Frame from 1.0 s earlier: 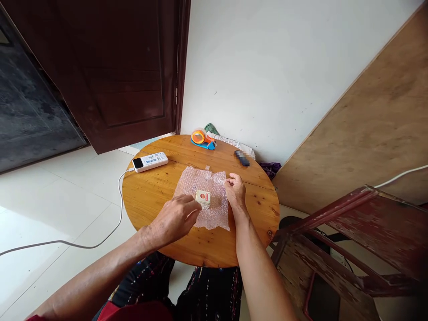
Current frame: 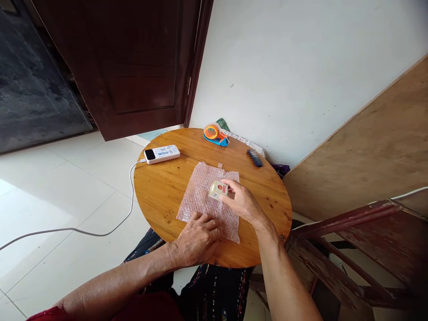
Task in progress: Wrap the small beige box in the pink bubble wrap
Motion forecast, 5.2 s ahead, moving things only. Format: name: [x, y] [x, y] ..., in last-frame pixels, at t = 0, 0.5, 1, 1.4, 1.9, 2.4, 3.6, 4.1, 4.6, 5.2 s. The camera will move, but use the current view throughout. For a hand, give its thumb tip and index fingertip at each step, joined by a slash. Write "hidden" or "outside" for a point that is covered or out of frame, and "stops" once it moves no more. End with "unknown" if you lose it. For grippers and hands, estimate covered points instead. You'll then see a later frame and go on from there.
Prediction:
pink bubble wrap sheet: [209, 202] [209, 200] [209, 200] [212, 198] [217, 185] [219, 186] [212, 201] [212, 199] [214, 191] [218, 186]
left hand: [219, 242]/[223, 236] [220, 244]/[222, 239] [217, 244]/[223, 237] [194, 234]/[205, 217] [208, 202]/[207, 202] [212, 189]/[210, 188] [205, 222]/[203, 223] [196, 233]/[201, 224] [199, 222]/[205, 209] [211, 197]/[212, 197]
right hand: [222, 196]/[217, 183] [222, 200]/[214, 185] [223, 202]/[218, 184] [225, 232]/[215, 221] [228, 208]/[226, 202] [229, 191]/[229, 193] [219, 200]/[215, 186] [222, 219]/[220, 200] [227, 219]/[219, 218] [228, 201]/[227, 204]

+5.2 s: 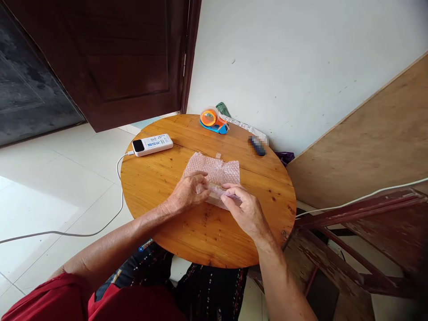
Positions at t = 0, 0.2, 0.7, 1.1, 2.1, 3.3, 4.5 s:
pink bubble wrap sheet: [214, 179] [213, 179] [212, 184] [212, 183] [208, 177] [208, 178] [223, 186]
left hand: [207, 191]/[207, 191] [208, 190]/[207, 190] [205, 191]/[209, 187] [206, 191]/[211, 180] [206, 191]/[212, 181] [188, 188]/[188, 190] [212, 196]/[214, 193]
right hand: [224, 195]/[223, 198] [224, 192]/[223, 196] [222, 190]/[223, 195] [230, 193]/[226, 192] [214, 200]/[212, 186] [218, 196]/[202, 191] [242, 202]/[245, 193]

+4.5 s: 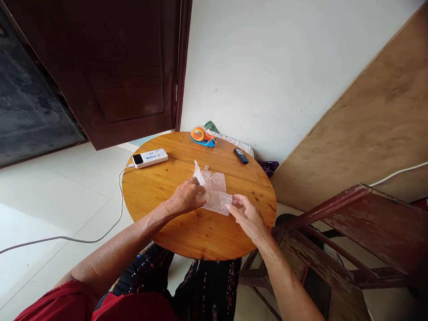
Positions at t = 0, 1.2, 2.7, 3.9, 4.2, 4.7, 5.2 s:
pink bubble wrap sheet: [212, 190] [210, 189] [206, 184] [204, 180] [206, 185] stops
left hand: [203, 198]/[205, 196] [206, 201]/[210, 198] [209, 201]/[211, 203] [203, 196]/[203, 197] [202, 197]/[202, 198] [201, 198]/[208, 190] [202, 199]/[208, 192]
right hand: [228, 202]/[232, 195] [217, 199]/[221, 188] [209, 187]/[210, 180] [209, 202]/[207, 179] [217, 187]/[219, 184] [205, 182]/[210, 182] [207, 184]/[207, 181]

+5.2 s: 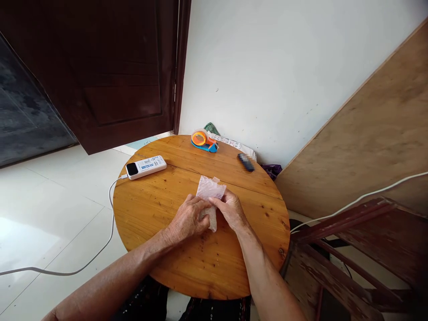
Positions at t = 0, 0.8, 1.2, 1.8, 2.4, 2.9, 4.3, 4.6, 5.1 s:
pink bubble wrap sheet: [210, 198] [210, 221] [208, 212] [206, 214] [207, 216] [205, 217] stops
left hand: [204, 215]/[212, 206] [202, 216]/[204, 213] [206, 220]/[210, 209] [211, 214]/[210, 206] [206, 207]/[206, 195] [203, 204]/[203, 192] [202, 206]/[204, 194] stops
right hand: [211, 198]/[210, 193] [209, 230]/[209, 217] [212, 208]/[213, 216] [211, 208]/[209, 208] [209, 199]/[208, 206] [210, 204]/[204, 211] [209, 220]/[203, 210] [207, 220]/[203, 211] [209, 217]/[210, 197]

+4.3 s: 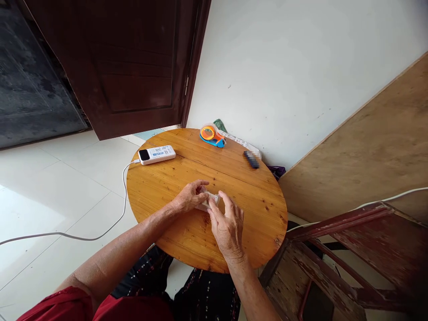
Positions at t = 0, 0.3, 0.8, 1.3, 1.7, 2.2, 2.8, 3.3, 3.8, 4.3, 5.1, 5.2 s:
left hand: [207, 195]/[210, 185] [207, 194]/[210, 185] [206, 194]/[210, 186] [205, 193]/[207, 185] [205, 192]/[207, 184] [202, 184]/[201, 179] [205, 197]/[205, 193] [207, 198]/[205, 193] stops
right hand: [213, 207]/[209, 198] [211, 207]/[208, 198] [213, 205]/[216, 187] [213, 203]/[208, 195] [212, 204]/[208, 196] [222, 201]/[221, 191] [219, 181]/[217, 189] [223, 181]/[222, 182] [217, 182]/[218, 191] [213, 186]/[214, 192] [214, 203]/[210, 201] [214, 203]/[211, 200]

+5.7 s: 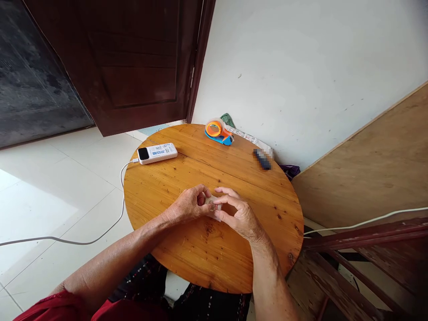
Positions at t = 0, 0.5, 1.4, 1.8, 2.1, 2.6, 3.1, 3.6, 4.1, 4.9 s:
pink bubble wrap sheet: [213, 208] [213, 207] [213, 208] [212, 210] [213, 207] [209, 205] [211, 205] [214, 208] [202, 210] [212, 212]
small beige box: hidden hidden [213, 207] [213, 206] [213, 206] [210, 204] [213, 204] [209, 215] hidden hidden
left hand: [213, 206]/[209, 199] [212, 203]/[209, 200] [211, 205]/[210, 200] [211, 204]/[209, 201] [205, 199]/[207, 194] [198, 192]/[200, 191] [202, 199]/[204, 198] [208, 196]/[206, 185] [209, 190]/[201, 193] [215, 206]/[221, 182]
right hand: [215, 210]/[213, 205] [215, 209]/[212, 211] [222, 202]/[220, 200] [216, 202]/[211, 203] [228, 196]/[225, 197] [220, 209]/[216, 201] [224, 195]/[222, 198] [236, 193]/[232, 197] [234, 190]/[231, 182] [219, 192]/[219, 193]

